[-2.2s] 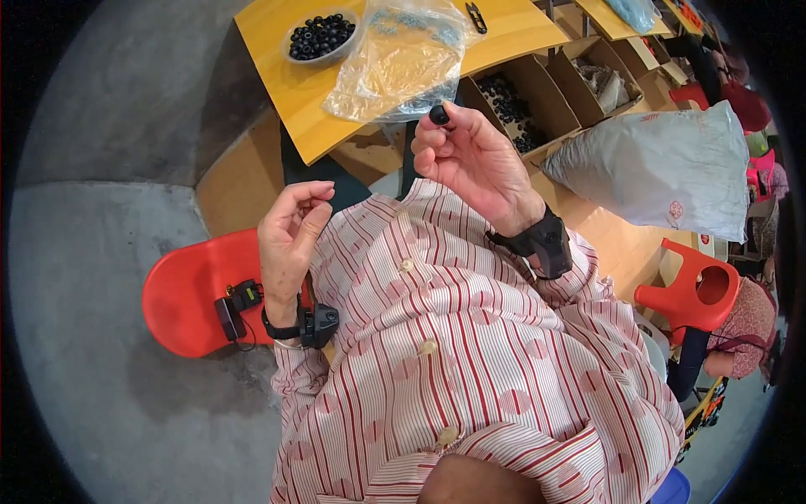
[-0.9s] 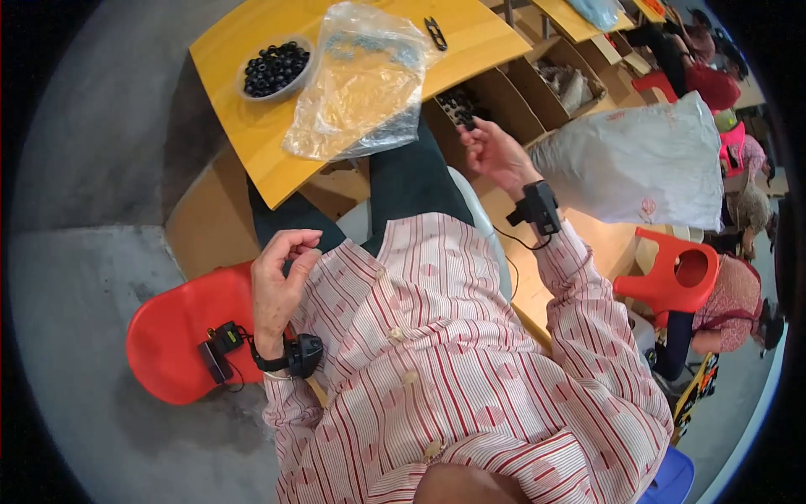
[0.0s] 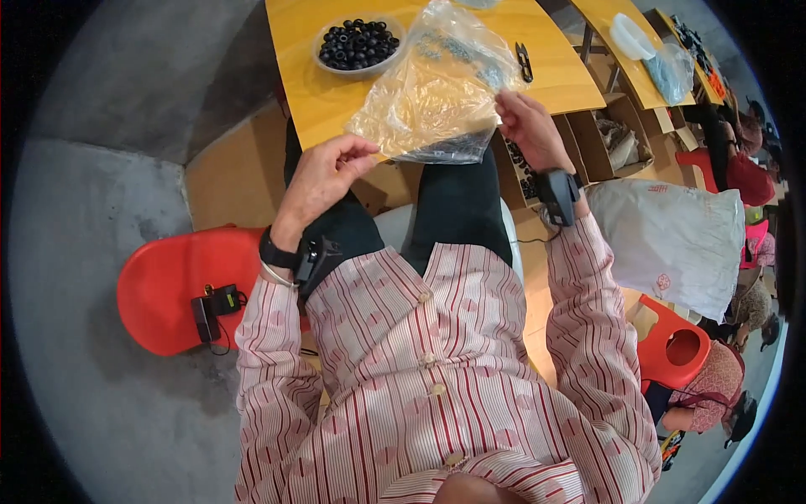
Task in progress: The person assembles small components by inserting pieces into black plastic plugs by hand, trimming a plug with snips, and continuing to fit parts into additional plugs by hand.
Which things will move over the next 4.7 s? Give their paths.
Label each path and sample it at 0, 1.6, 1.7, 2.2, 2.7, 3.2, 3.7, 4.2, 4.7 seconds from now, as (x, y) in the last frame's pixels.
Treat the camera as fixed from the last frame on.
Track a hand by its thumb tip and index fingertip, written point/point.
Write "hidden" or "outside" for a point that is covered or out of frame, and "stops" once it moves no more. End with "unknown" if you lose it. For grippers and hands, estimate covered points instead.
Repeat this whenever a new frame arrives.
small metal spring: hidden hidden hidden hidden hidden (435, 69) (414, 88) stops
left hand: (371, 162)/(372, 152) (337, 90)/(338, 83) (336, 90)/(337, 82) (368, 98)/(370, 90) (385, 113)/(388, 106) (395, 113)/(397, 107) (411, 95)/(407, 89) (407, 91)/(409, 92) (412, 91)/(416, 88)
right hand: (505, 91)/(498, 102) (448, 71)/(448, 67) (448, 71)/(447, 69) (446, 74)/(450, 74) (443, 76)/(447, 73) (443, 71)/(445, 69) (422, 91)/(427, 86) stops

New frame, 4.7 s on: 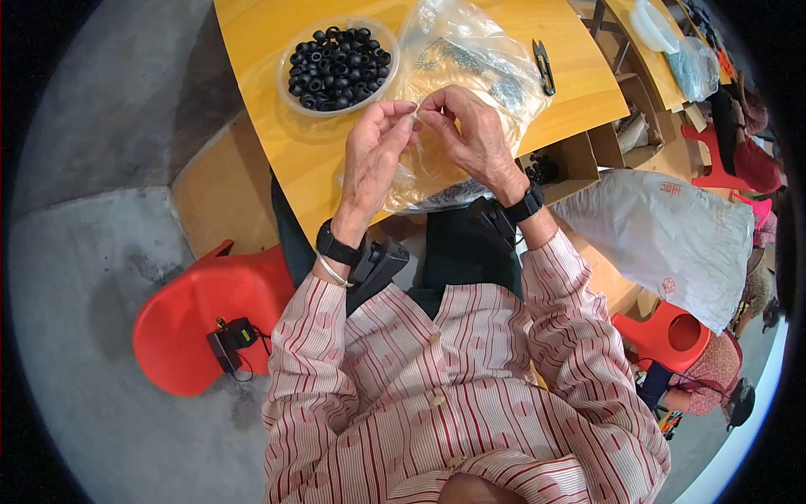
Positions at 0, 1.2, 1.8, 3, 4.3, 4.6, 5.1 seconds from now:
small metal spring: (416, 115) (449, 110) (447, 109) (459, 284) (429, 340) (414, 323) (396, 302)
black plastic plug body: hidden hidden (305, 74) (381, 319) (424, 325) (413, 322) (394, 303)
left hand: (410, 119)/(414, 110) (320, 96)/(311, 80) (295, 74)/(306, 67) (353, 337)/(372, 292) (397, 336)/(422, 296) (392, 335)/(414, 297) (387, 317)/(395, 290)
right hand: (424, 117)/(432, 112) (453, 111)/(455, 109) (453, 112)/(455, 110) (463, 285)/(474, 281) (465, 327)/(454, 342) (451, 325)/(437, 332) (458, 269)/(456, 266)

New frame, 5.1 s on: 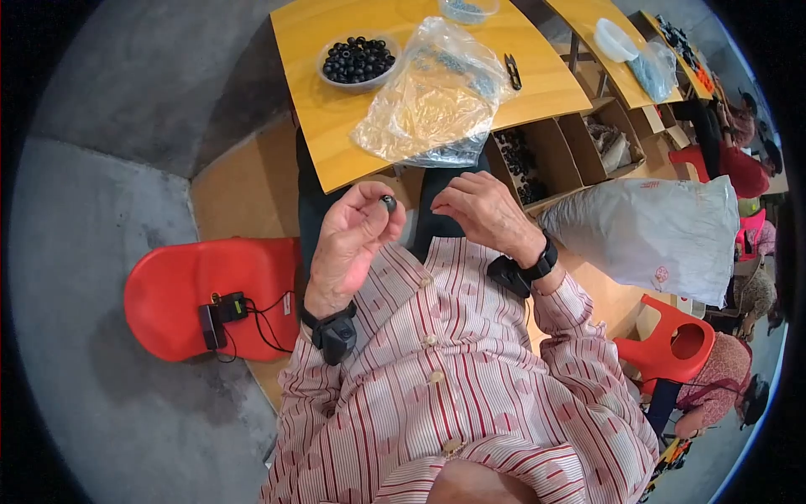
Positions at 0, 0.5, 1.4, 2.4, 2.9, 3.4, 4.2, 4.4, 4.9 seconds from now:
clear bowl of black plugs: (358, 62) (358, 62) (358, 62) (358, 62) (363, 63) (349, 46) (356, 71) stops
small metal spring: (389, 202) (369, 158) hidden hidden hidden hidden hidden hidden hidden
black plastic plug body: (388, 203) (367, 161) (365, 179) (355, 179) (354, 180) (354, 182) (359, 164) (355, 145) (369, 149)
left hand: (381, 210)/(390, 195) (363, 165)/(369, 152) (361, 182)/(366, 176) (352, 180)/(355, 176) (352, 183)/(354, 177) (351, 184)/(354, 178) (357, 165)/(360, 160) (354, 146)/(355, 141) (369, 153)/(369, 144)
right hand: (447, 214)/(444, 208) (425, 101)/(424, 97) (358, 68)/(349, 68) (404, 57)/(423, 41) (391, 59)/(400, 77) (392, 44)/(384, 65) (390, 59)/(386, 82) (389, 57)/(398, 74) (363, 74)/(356, 65)

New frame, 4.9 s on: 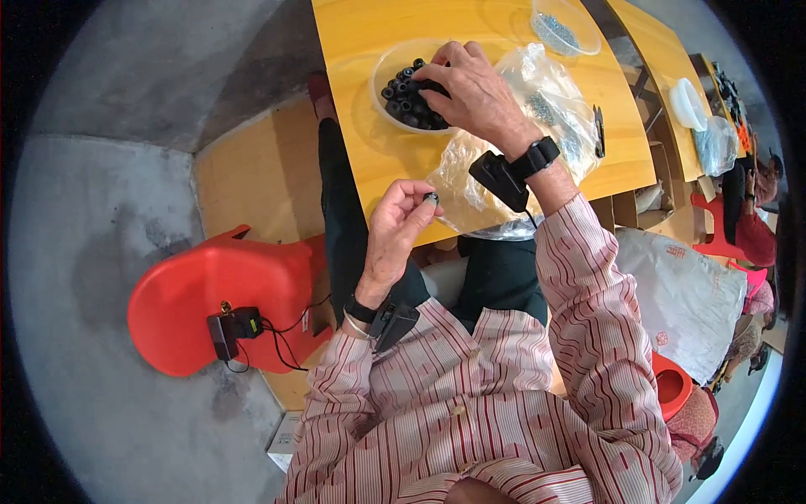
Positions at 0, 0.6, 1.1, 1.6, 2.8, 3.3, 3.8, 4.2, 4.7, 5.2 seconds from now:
small metal spring: hidden hidden (439, 209) (476, 257) (532, 356) hidden hidden hidden hidden hidden
black plastic plug body: (431, 199) (430, 202) (437, 211) (474, 261) (529, 359) (527, 351) (529, 357) (533, 365) (527, 363) (524, 354)
black plastic plug insert: hidden hidden (461, 91) (514, 255) (561, 364) (549, 364) (549, 362) (550, 360) (542, 350) (538, 354)
left hand: (431, 205)/(431, 191) (432, 208)/(431, 194) (437, 218)/(439, 199) (471, 271)/(477, 243) (525, 369)/(534, 340) (524, 361)/(533, 331) (525, 369)/(533, 338) (527, 381)/(537, 342) (524, 377)/(533, 339) (517, 364)/(533, 332)
right hand: (431, 92)/(423, 76) (422, 86)/(423, 78) (472, 96)/(464, 91) (520, 260)/(504, 242) (562, 373)/(560, 351) (557, 356)/(567, 359) (548, 361)/(556, 356) (551, 365)/(554, 349) (542, 351)/(557, 342) (540, 352)/(560, 352)

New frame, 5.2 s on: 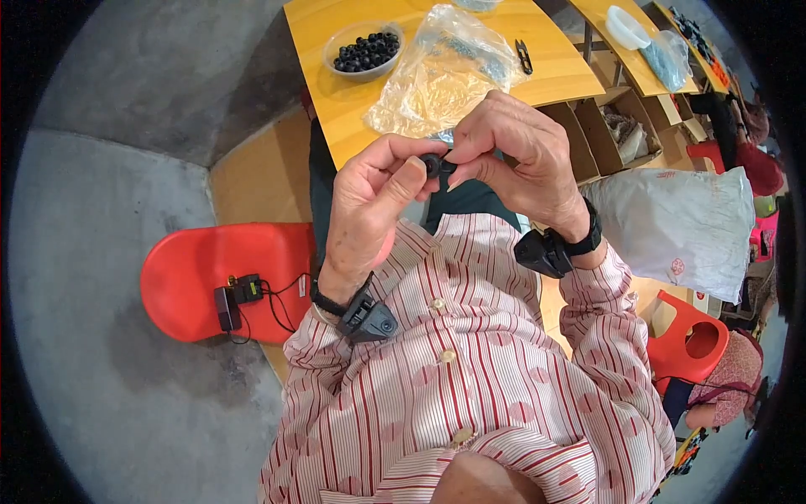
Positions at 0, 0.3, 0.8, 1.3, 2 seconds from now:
black plastic plug body: (429, 165) (425, 168) (427, 178) (426, 172) (425, 182)
black plastic plug insert: (448, 166) (434, 175) (431, 181) (430, 179) (428, 189)
left hand: (415, 162)/(437, 149) (411, 156)/(434, 146) (420, 164)/(421, 158) (416, 168)/(419, 156) (418, 175)/(406, 141)
right hand: (455, 172)/(467, 155) (437, 191)/(460, 174) (432, 197)/(450, 182) (428, 195)/(451, 185) (428, 198)/(432, 153)

